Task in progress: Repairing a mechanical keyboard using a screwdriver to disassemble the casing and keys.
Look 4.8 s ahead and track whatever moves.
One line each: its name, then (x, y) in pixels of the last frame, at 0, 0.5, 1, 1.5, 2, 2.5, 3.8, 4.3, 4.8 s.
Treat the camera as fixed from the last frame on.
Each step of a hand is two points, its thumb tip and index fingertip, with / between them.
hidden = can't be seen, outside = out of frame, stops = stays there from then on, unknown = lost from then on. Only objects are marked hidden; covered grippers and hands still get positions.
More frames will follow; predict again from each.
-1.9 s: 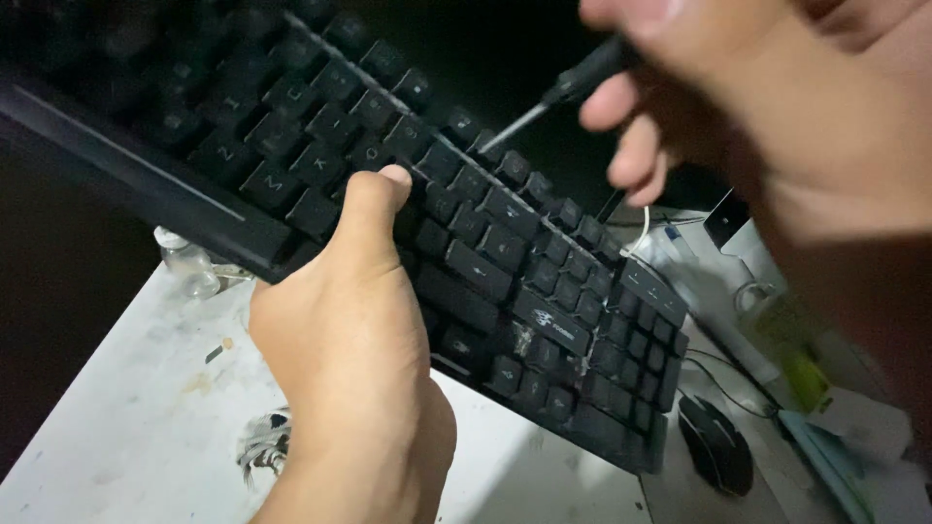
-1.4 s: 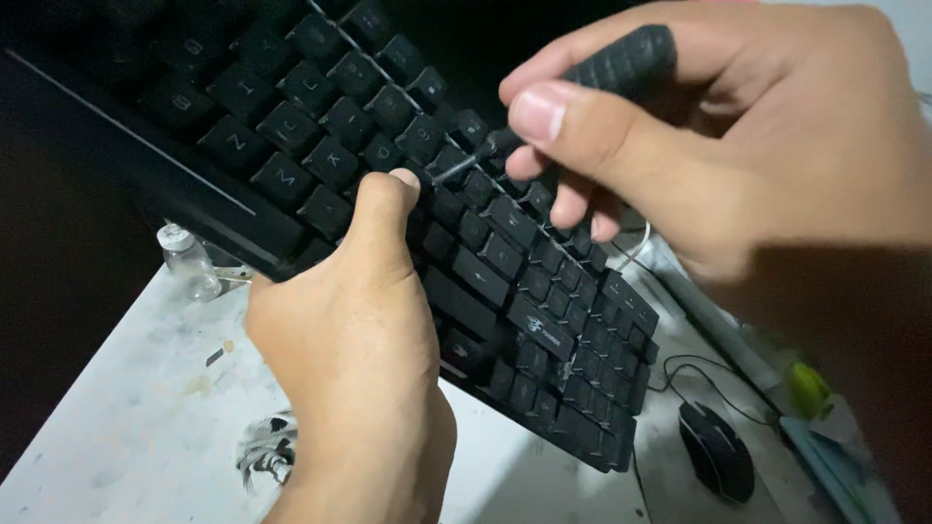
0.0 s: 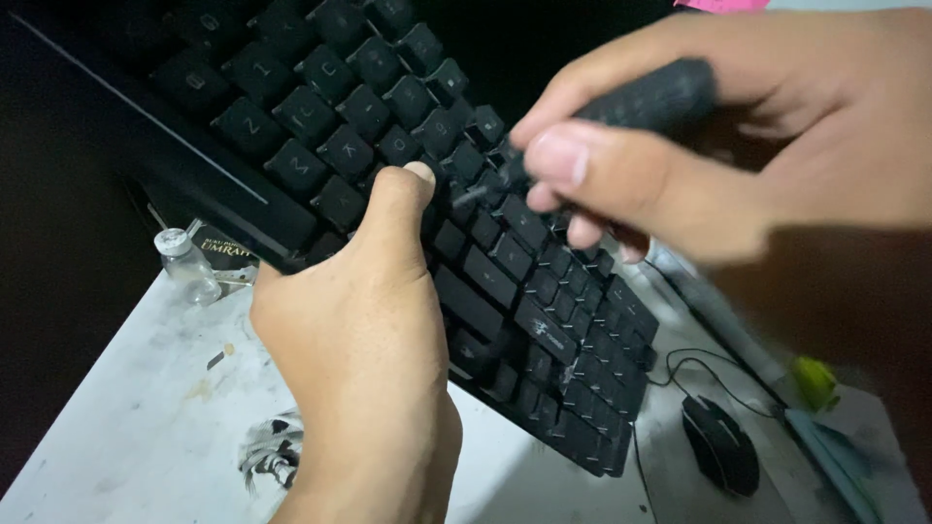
black keyboard: (393, 175) (395, 190) (400, 189) (409, 190) (408, 186) (399, 157) (436, 191) (499, 192) (531, 209)
black-handled screwdriver: (590, 124) (553, 76) (566, 51) (535, 42) (527, 66) outside (710, 25) hidden hidden
left hand: (411, 172)/(386, 168) (334, 157)/(372, 177) (316, 171)/(388, 182) (323, 171)/(398, 183) (319, 173)/(390, 184) (363, 158)/(414, 154) (368, 139)/(402, 139) (460, 138)/(451, 132) (496, 159)/(517, 171)
right hand: (556, 132)/(545, 137) (580, 35)/(553, 33) (528, 63)/(511, 49) (490, 74)/(490, 70) outside/(536, 25) outside (825, 87)/(720, 111) outside unknown

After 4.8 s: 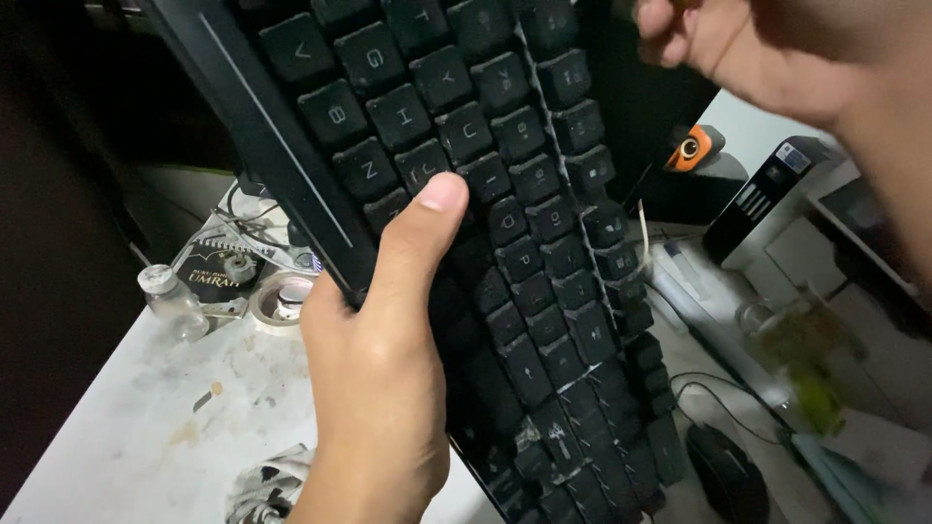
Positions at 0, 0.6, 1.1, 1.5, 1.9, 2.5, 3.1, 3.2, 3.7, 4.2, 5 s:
black keyboard: (481, 233) (498, 226) (507, 173) (516, 156) (520, 159) (529, 165) (533, 157) (536, 145) (552, 140) stops
left hand: (434, 191)/(467, 196) (456, 198)/(495, 196) (486, 213)/(504, 186) (501, 203)/(516, 171) (501, 203)/(515, 179) (503, 179)/(531, 168) (501, 145)/(525, 147) (506, 125)/(531, 144) (532, 85)/(544, 119) (533, 78)/(537, 109) (540, 83)/(573, 107)

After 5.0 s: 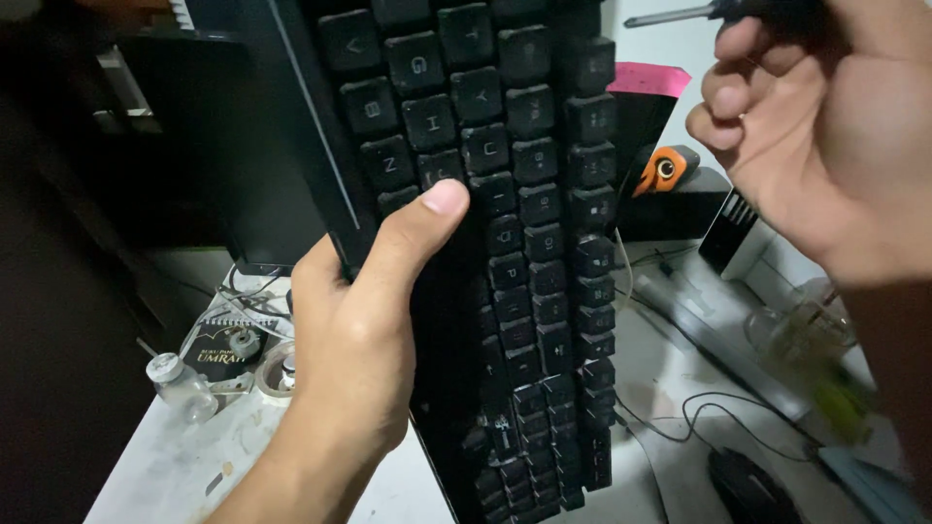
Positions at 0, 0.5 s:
left hand: (443, 196)/(491, 201) (440, 200)/(464, 228)
right hand: outside/(775, 75) outside/(745, 52)

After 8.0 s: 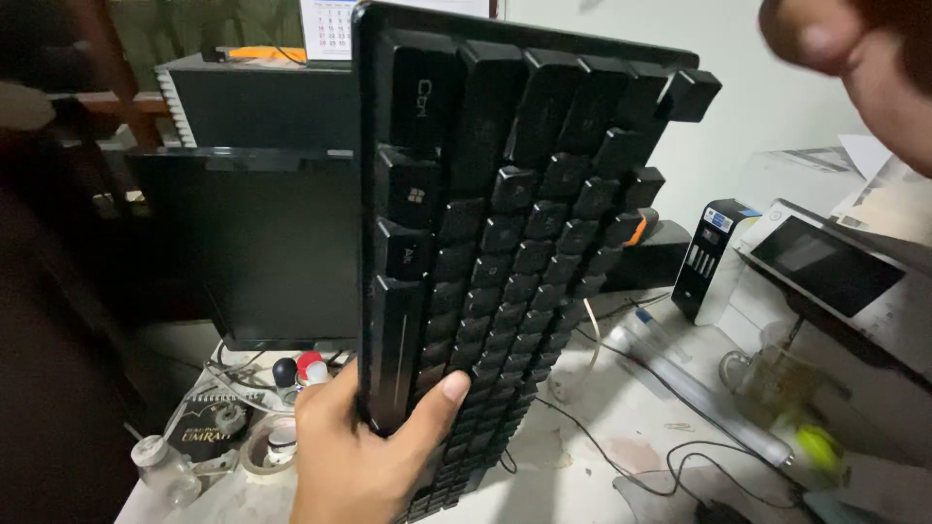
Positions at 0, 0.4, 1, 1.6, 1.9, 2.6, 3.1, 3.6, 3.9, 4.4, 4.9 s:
black keyboard: (502, 247) (481, 240) (409, 261) (316, 341) (318, 339) (328, 354) (331, 353) (356, 365) (374, 368) (338, 419) (330, 383)
black-handled screwdriver: hidden hidden hidden (617, 499) (621, 448) (652, 321) (624, 324) (622, 318) (644, 325) (609, 428) (612, 351)
left hand: (449, 389)/(429, 380) (449, 365)/(435, 361) (390, 296)/(383, 308) (212, 298)/(249, 291) (170, 321)/(222, 298) (209, 335)/(249, 330) (193, 344)/(231, 330) (207, 352)/(243, 330) (212, 357)/(242, 335) (212, 413)/(232, 384) (207, 376)/(242, 354)

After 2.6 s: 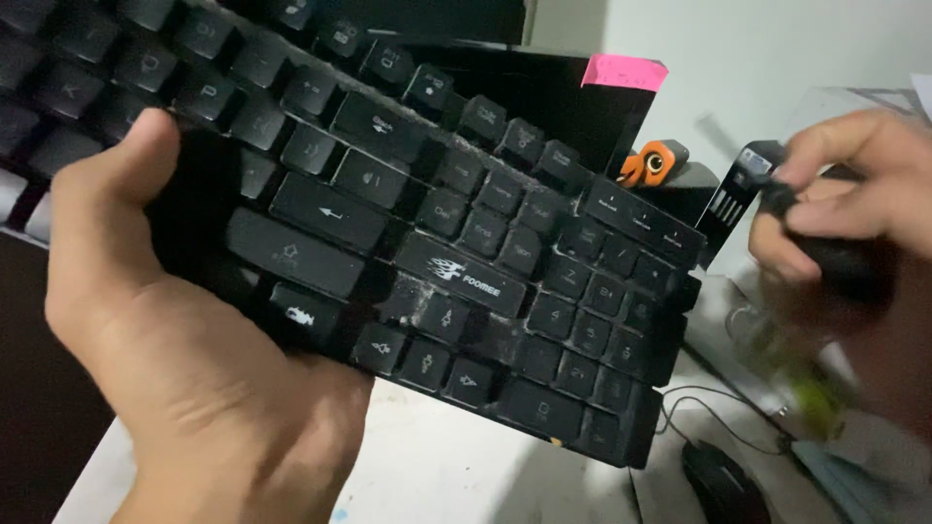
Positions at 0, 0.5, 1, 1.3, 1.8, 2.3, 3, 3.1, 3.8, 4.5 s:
black keyboard: (349, 196) (349, 207) (384, 230) (405, 241) (353, 304) (344, 255) (331, 256) (328, 255) (323, 247) (288, 237)
black-handled screwdriver: (794, 215) (764, 213) (757, 207) (775, 222) (693, 348) (712, 254) (689, 279) (695, 279) (731, 266) (685, 300)
left hand: (139, 124)/(217, 133) (122, 150)/(192, 146) (150, 169)/(213, 149) (162, 184)/(214, 164) (176, 275)/(206, 242) (162, 218)/(217, 197) (147, 225)/(204, 200) (144, 224)/(200, 202) (142, 216)/(195, 200) (141, 204)/(205, 188)
right hand: (800, 248)/(804, 199) (748, 224)/(752, 185) (743, 214)/(745, 190) (754, 238)/(750, 210) (713, 382)/(692, 302) (703, 288)/(665, 281) (676, 299)/(656, 258) (679, 294)/(661, 255) (707, 282)/(687, 259) (653, 322)/(642, 268)

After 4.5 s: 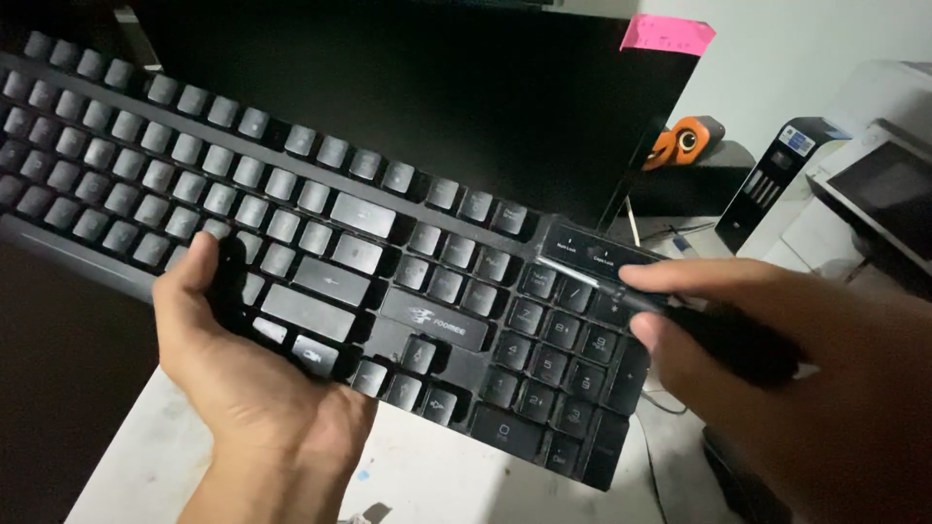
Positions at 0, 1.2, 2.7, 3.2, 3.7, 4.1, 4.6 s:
black keyboard: (313, 255) (305, 249) (364, 242) (359, 238) (359, 229) (329, 228) (324, 248)
black-handled screwdriver: (677, 313) (684, 303) hidden hidden (667, 347) (566, 339) (724, 287)
left hand: (191, 235)/(242, 216) (191, 235)/(239, 220) (182, 225)/(233, 204) (192, 221)/(247, 187) (171, 219)/(232, 181) (123, 249)/(196, 195) (121, 290)/(187, 247)
right hand: (645, 334)/(638, 281) (665, 325)/(668, 290) unknown

